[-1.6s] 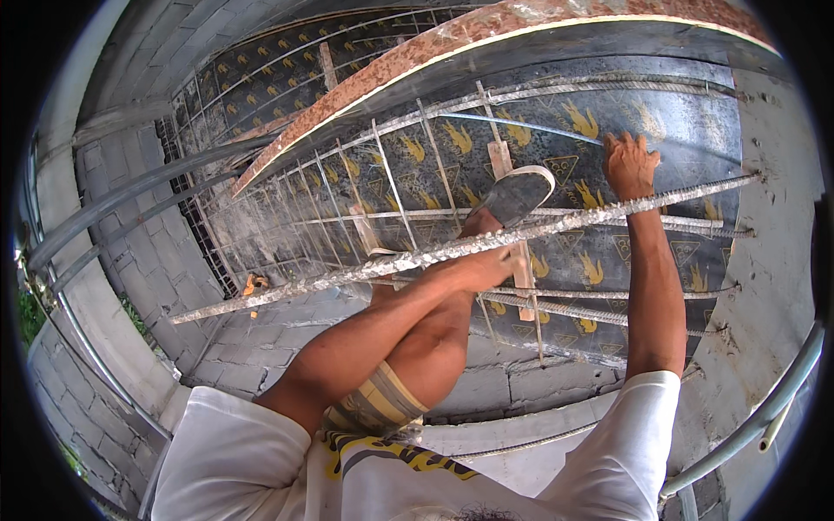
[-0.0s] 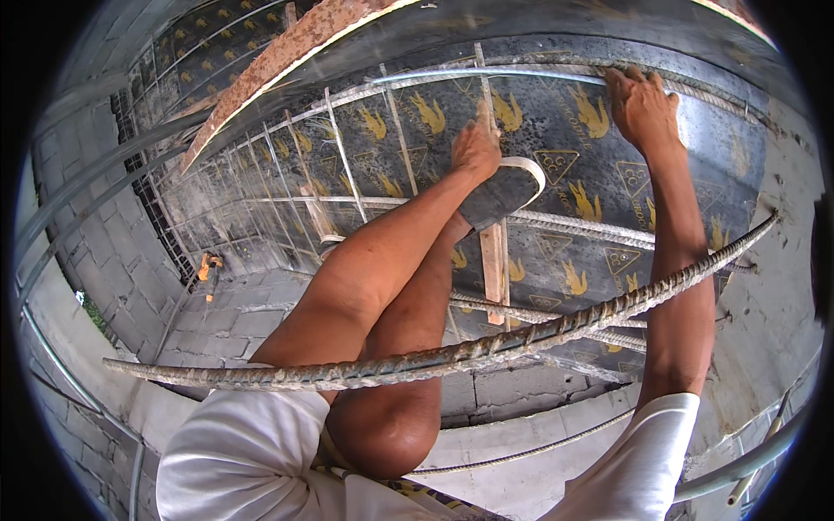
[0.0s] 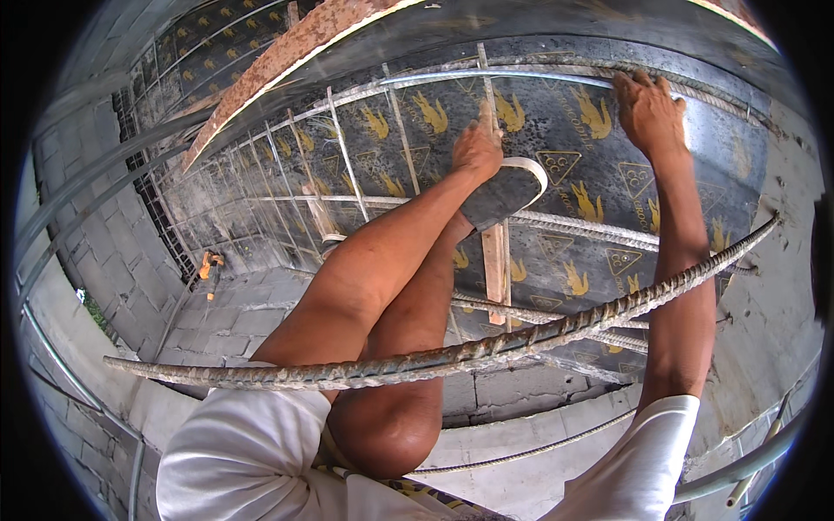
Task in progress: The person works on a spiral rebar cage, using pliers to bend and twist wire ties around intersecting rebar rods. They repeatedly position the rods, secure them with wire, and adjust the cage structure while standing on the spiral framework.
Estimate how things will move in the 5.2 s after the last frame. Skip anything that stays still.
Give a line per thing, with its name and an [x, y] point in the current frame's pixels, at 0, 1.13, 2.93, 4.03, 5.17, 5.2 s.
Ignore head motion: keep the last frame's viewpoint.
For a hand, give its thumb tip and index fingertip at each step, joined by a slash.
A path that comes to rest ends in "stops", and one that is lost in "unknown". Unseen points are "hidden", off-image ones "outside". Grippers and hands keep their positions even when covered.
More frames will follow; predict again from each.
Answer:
yellow tape measure: [615, 86] [617, 96] [412, 446] [508, 499] outside outside
left hand: [496, 135]/[478, 103] [496, 135]/[477, 102] [438, 233]/[418, 260] [550, 507]/[545, 502] outside outside
right hand: [623, 85]/[618, 76] [621, 99]/[617, 92] [435, 428]/[422, 414] [527, 476]/[525, 463] [559, 515]/[562, 509] [561, 516]/[565, 511]

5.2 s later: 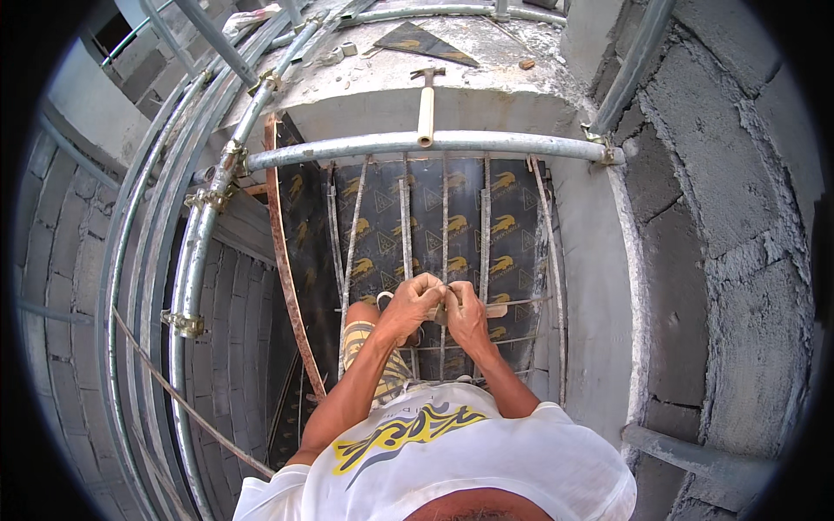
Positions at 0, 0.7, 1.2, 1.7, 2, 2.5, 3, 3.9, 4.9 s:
yellow tape measure: [442, 311] [527, 247] [583, 205] [577, 182] [577, 194] stops
left hand: [440, 285]/[440, 292] [420, 277]/[423, 271] [376, 309]/[380, 307] [372, 314]/[376, 314] [369, 317]/[374, 315] [355, 326]/[361, 320] [317, 439]/[320, 433] [340, 393]/[341, 388] [340, 378]/[339, 376]
right hand: [447, 296]/[453, 291] [551, 225]/[546, 220] [598, 171]/[597, 171] [591, 171]/[592, 169] [589, 172]/[600, 169] [597, 180]/[598, 177] [436, 291]/[433, 291] [499, 408]/[499, 410] [543, 454]/[541, 461]

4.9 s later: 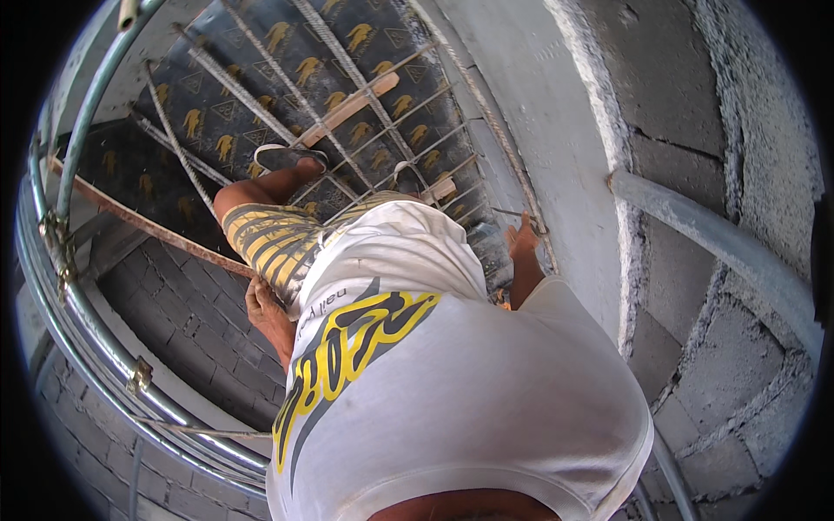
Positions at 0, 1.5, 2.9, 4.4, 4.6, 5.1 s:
bent rebar tying hook: [513, 214] hidden [430, 196] [417, 179] [401, 186] [305, 126]
left hand: [257, 283]/[261, 276] [265, 280]/[269, 273] [370, 233]/[374, 240] [327, 231]/[329, 227] [324, 219]/[326, 219] [275, 190]/[273, 186]
right hand: [524, 215]/[528, 221] [498, 229]/[498, 229] [433, 202]/[423, 199] [423, 199]/[411, 194] [421, 195]/[412, 191] [324, 155]/[331, 154]

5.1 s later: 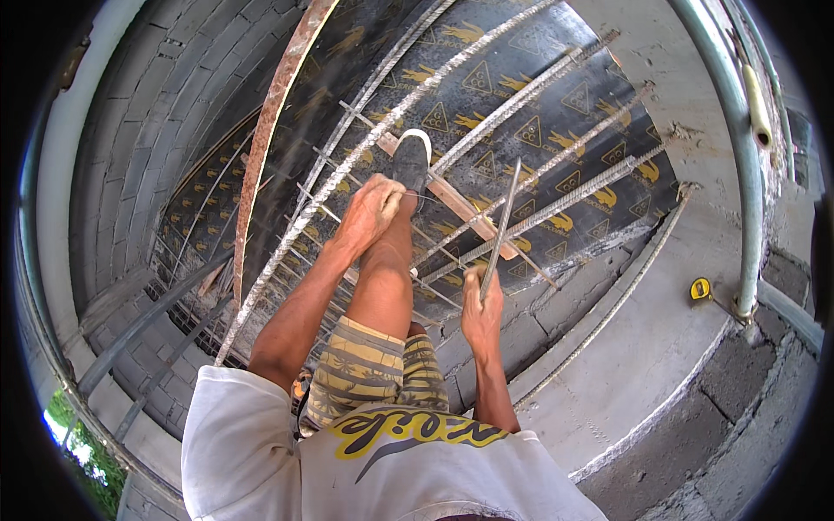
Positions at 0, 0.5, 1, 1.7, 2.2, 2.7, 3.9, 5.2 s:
bent rebar tying hook: [498, 241] [544, 232] [516, 238] [538, 255] [553, 253] [500, 208] [390, 145] [389, 123]
thin tie wire: [421, 198] [493, 215] [498, 211] [495, 255] [513, 229] [327, 43] [350, 115] [357, 117]
left hand: [398, 198]/[401, 191] [494, 196]/[489, 197] [509, 233]/[501, 235] [491, 155]/[496, 181] [518, 211]/[532, 181] [331, 88]/[335, 104] [342, 117]/[351, 124] [364, 118]/[372, 117]
right hand: [468, 276]/[469, 282] [509, 253]/[496, 253] [531, 281]/[528, 260] [500, 287]/[480, 287] [522, 259]/[504, 260] [481, 228]/[468, 237] [385, 151]/[392, 147] [388, 135]/[387, 126]

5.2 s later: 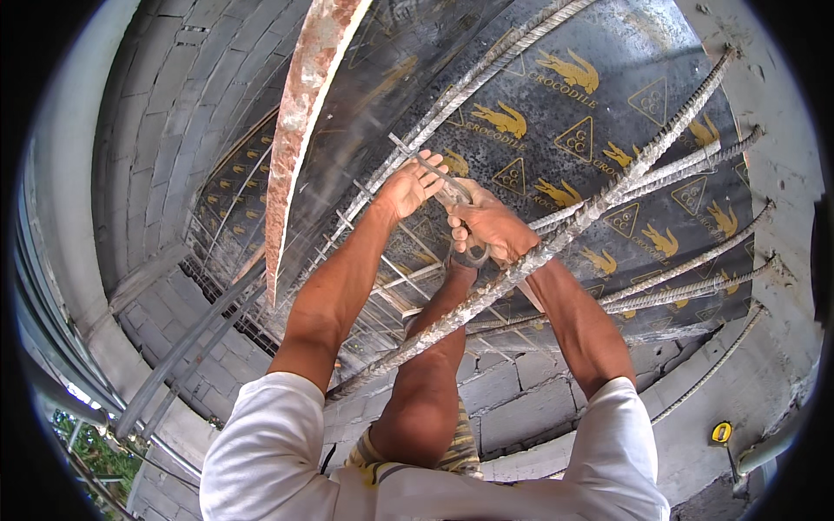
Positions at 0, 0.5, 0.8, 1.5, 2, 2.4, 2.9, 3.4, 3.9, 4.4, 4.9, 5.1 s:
bent rebar tying hook: [451, 186] [430, 181] [424, 216] [470, 180] [443, 180] [437, 196] [440, 206] [462, 219] [458, 201] [469, 178] [455, 206] [448, 202]
left hand: [418, 157]/[429, 153] [412, 147]/[433, 147] [412, 151]/[430, 148] [425, 152]/[437, 159] [420, 154]/[439, 152] [410, 151]/[438, 152] [403, 161]/[433, 170] [410, 146]/[422, 165] [410, 150]/[423, 168] [422, 155]/[433, 162] [425, 155]/[418, 164] [413, 153]/[403, 131]
right hand: [449, 210]/[448, 185] [460, 216]/[449, 182] [426, 217]/[413, 212] [481, 204]/[488, 198] [462, 207]/[458, 192] [462, 232]/[456, 210] [451, 233]/[458, 243] [466, 221]/[461, 223] [458, 227]/[455, 223] [490, 201]/[489, 186] [465, 229]/[468, 213] [455, 232]/[461, 216]

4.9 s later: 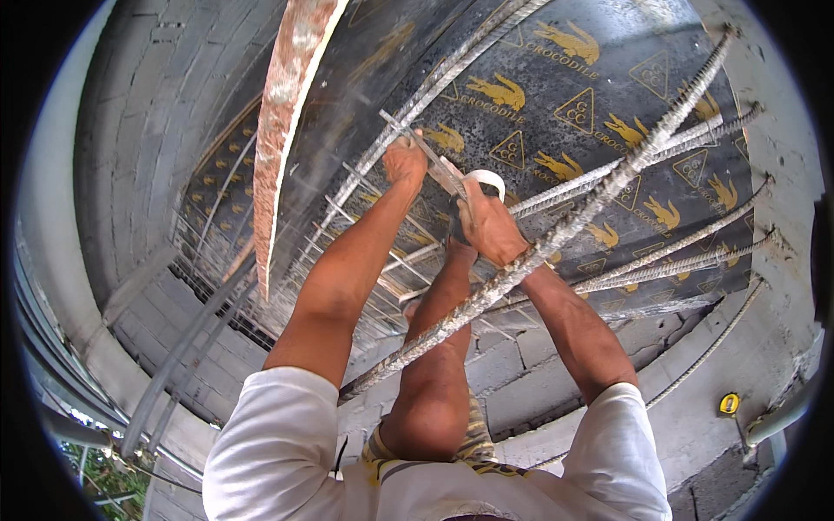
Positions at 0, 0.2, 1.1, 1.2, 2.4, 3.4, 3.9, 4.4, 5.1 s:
bent rebar tying hook: [453, 182] [446, 179] [427, 188] [426, 183] [464, 366] [460, 363] [471, 356] [453, 376] [440, 379]
left hand: [417, 132]/[410, 142] [405, 130]/[394, 108] [425, 116]/[402, 107] [427, 111]/[399, 99] [457, 223]/[455, 188] [494, 279]/[473, 223] [417, 294]/[421, 287] [326, 211]/[322, 203] [330, 214]/[328, 215]
right hand: [465, 205]/[467, 190] [454, 210]/[460, 193] [426, 214]/[431, 215] [417, 205]/[427, 213] [453, 387]/[456, 389] [451, 384]/[455, 385] [457, 376]/[461, 380] [439, 394]/[441, 397] [422, 396]/[425, 400]

